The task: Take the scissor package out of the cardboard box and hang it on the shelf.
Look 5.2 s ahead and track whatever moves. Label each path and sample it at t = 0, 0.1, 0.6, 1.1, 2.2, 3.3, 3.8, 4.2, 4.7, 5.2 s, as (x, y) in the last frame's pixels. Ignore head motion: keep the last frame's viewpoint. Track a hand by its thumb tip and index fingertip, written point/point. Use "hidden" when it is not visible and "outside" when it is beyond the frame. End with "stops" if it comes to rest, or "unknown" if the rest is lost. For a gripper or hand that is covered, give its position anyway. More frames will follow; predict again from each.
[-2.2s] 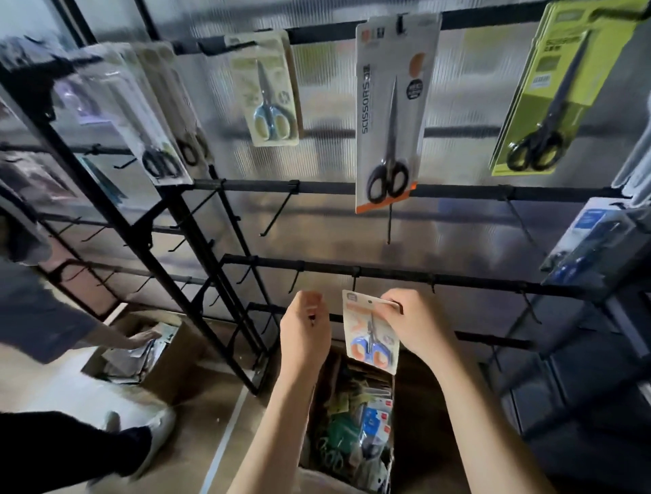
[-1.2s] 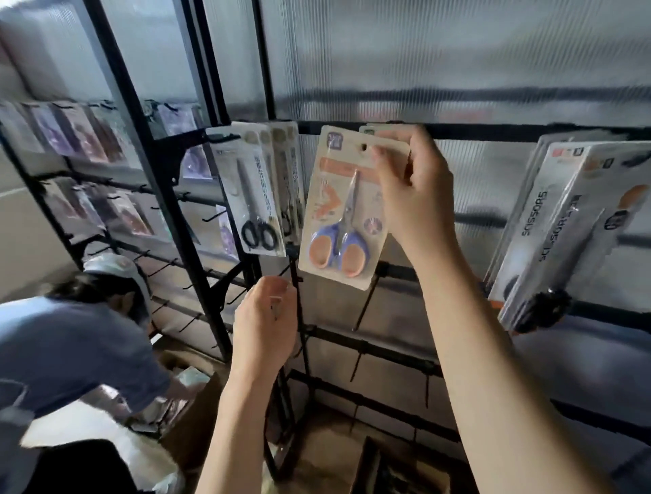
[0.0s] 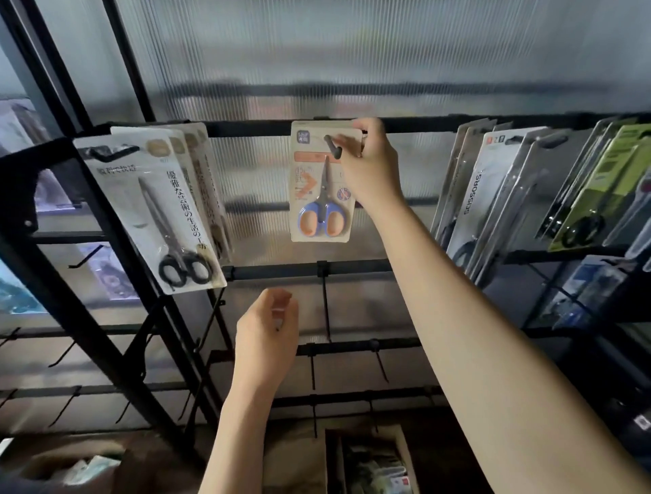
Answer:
blue-white Deli scissors pack: outside outside outside outside outside outside outside outside (432, 451) (472, 403)
blue-white Deli scissors pack: outside outside outside outside outside outside outside (378, 480) (386, 436) (412, 382)
left hand: (291, 299)/(295, 294) (299, 303)/(302, 298) (397, 384)/(398, 382) (385, 493)/(382, 487) outside outside outside (364, 476)/(366, 473) (368, 421)/(370, 436) (397, 344)/(399, 363)
right hand: (337, 134)/(352, 124) (347, 146)/(367, 135) (444, 331)/(440, 324) outside outside outside outside outside (451, 458)/(453, 466) (494, 383)/(502, 390)

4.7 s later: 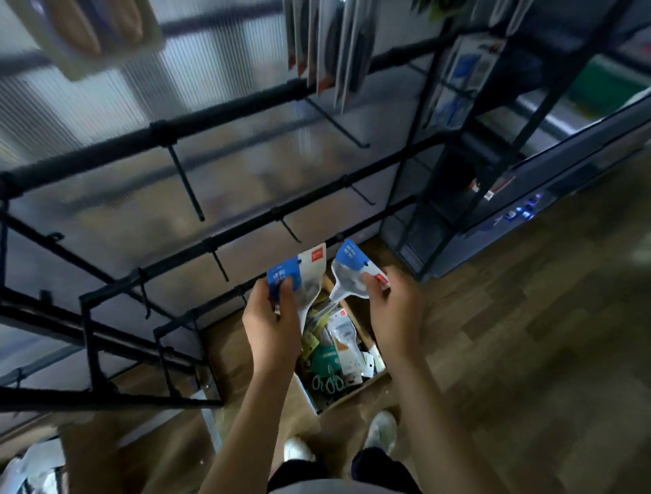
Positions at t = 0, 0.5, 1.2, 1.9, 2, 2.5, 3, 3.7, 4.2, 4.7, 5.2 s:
blue-white Deli scissors pack: (351, 277) (377, 204) (537, 88) outside outside outside outside outside outside stops
blue-white Deli scissors pack: (302, 285) (300, 202) (471, 79) outside outside outside outside outside outside outside outside
left hand: (283, 281)/(290, 293) (274, 174)/(282, 194) (437, 42)/(460, 49) outside outside outside outside outside outside outside outside
right hand: (368, 276)/(372, 280) (396, 180)/(403, 187) (525, 60)/(520, 63) outside outside outside outside outside outside outside outside

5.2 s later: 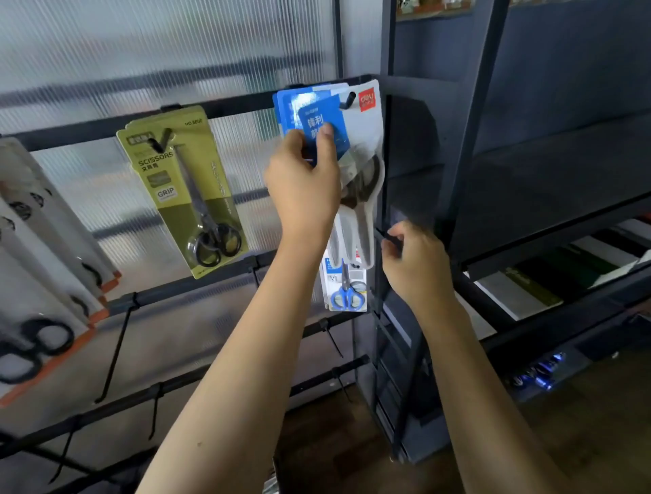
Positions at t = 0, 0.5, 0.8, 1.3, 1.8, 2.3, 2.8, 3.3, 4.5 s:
blue-white Deli scissors pack: (352, 168) (314, 209) stops
left hand: (322, 123)/(318, 159) (314, 324)/(313, 333) (253, 453)/(251, 437) outside outside outside outside outside outside
right hand: (390, 240)/(391, 234) (344, 354)/(352, 340) (289, 451)/(300, 427) outside outside outside outside outside outside

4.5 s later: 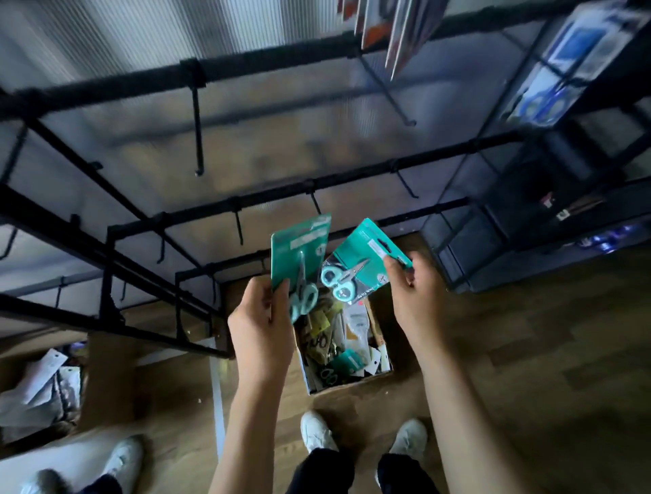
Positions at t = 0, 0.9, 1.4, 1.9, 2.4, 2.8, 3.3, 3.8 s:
teal scissors pack: (300, 267) (312, 160) (46, 164) outside outside outside outside (43, 180)
teal scissors pack: (364, 261) (473, 167) (166, 150) outside (6, 225) (54, 231) (71, 226) (87, 203)
left hand: (280, 282)/(282, 293) (272, 162)/(267, 158) (29, 151)/(20, 150) outside outside outside outside (11, 150)/(30, 175)
right hand: (388, 256)/(391, 267) (453, 146)/(455, 173) (227, 107)/(235, 121) (43, 164)/(74, 180) (85, 178)/(106, 186) (110, 188)/(125, 201) (112, 185)/(129, 193) (122, 166)/(149, 180)

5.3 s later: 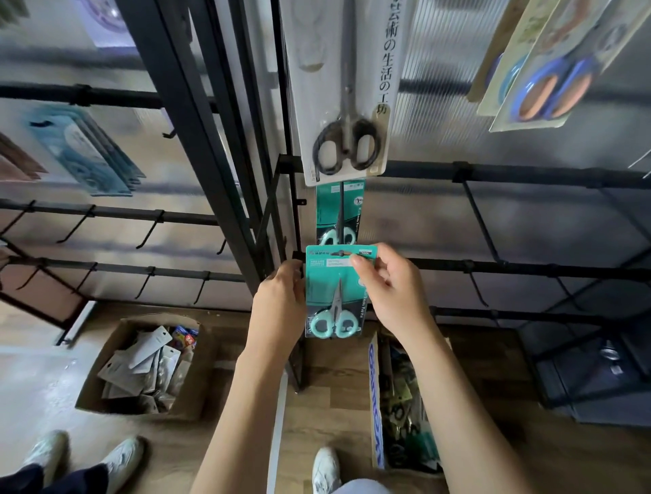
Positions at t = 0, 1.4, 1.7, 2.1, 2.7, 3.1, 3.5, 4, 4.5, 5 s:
teal scissors pack: (338, 291) (338, 216) stops
teal scissors pack: (422, 448) (422, 448) (422, 448) (422, 448) (422, 448) (419, 445) (421, 446) (489, 443) (615, 433) (553, 345)
yellow-green pack of black scissors: hidden hidden hidden (423, 394) (423, 394) (419, 390) (431, 396) (488, 386) outside (578, 354)
left hand: (304, 282)/(300, 259) (359, 313)/(359, 295) (424, 390)/(423, 378) (428, 440)/(430, 420) (404, 404)/(416, 389) (402, 394)/(416, 393) (403, 394)/(403, 400) (443, 411)/(445, 411) (559, 396)/(547, 396) (448, 304)/(448, 307)
right hand: (353, 257)/(356, 263) (395, 285)/(399, 279) (453, 406)/(461, 399) (464, 463)/(479, 449) (433, 450)/(444, 429) (426, 453)/(435, 436) (432, 448)/(429, 444) (498, 457)/(498, 450) (601, 430)/(604, 428) (539, 308)/(533, 299)

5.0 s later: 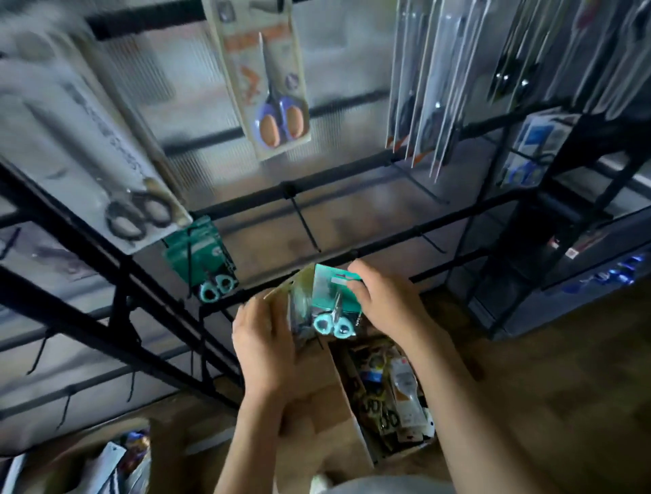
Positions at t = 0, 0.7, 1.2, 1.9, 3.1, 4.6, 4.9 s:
teal scissors pack: (337, 300) (194, 332) (183, 329) (189, 334) (196, 331) (198, 267) (198, 267)
yellow-green pack of black scissors: (296, 306) (75, 375) (34, 370) (56, 350) (58, 342) (249, 303) (323, 289)
left hand: (275, 302)/(282, 303) (106, 336)/(100, 327) (85, 331)/(80, 323) (92, 317)/(92, 309) (96, 314)/(94, 305) (262, 265)/(262, 264) (325, 253)/(322, 253)
right hand: (349, 274)/(348, 269) (194, 302)/(192, 290) (186, 300)/(187, 292) (198, 301)/(192, 277) (196, 288)/(198, 292) (330, 279)/(331, 271) (385, 279)/(386, 272)

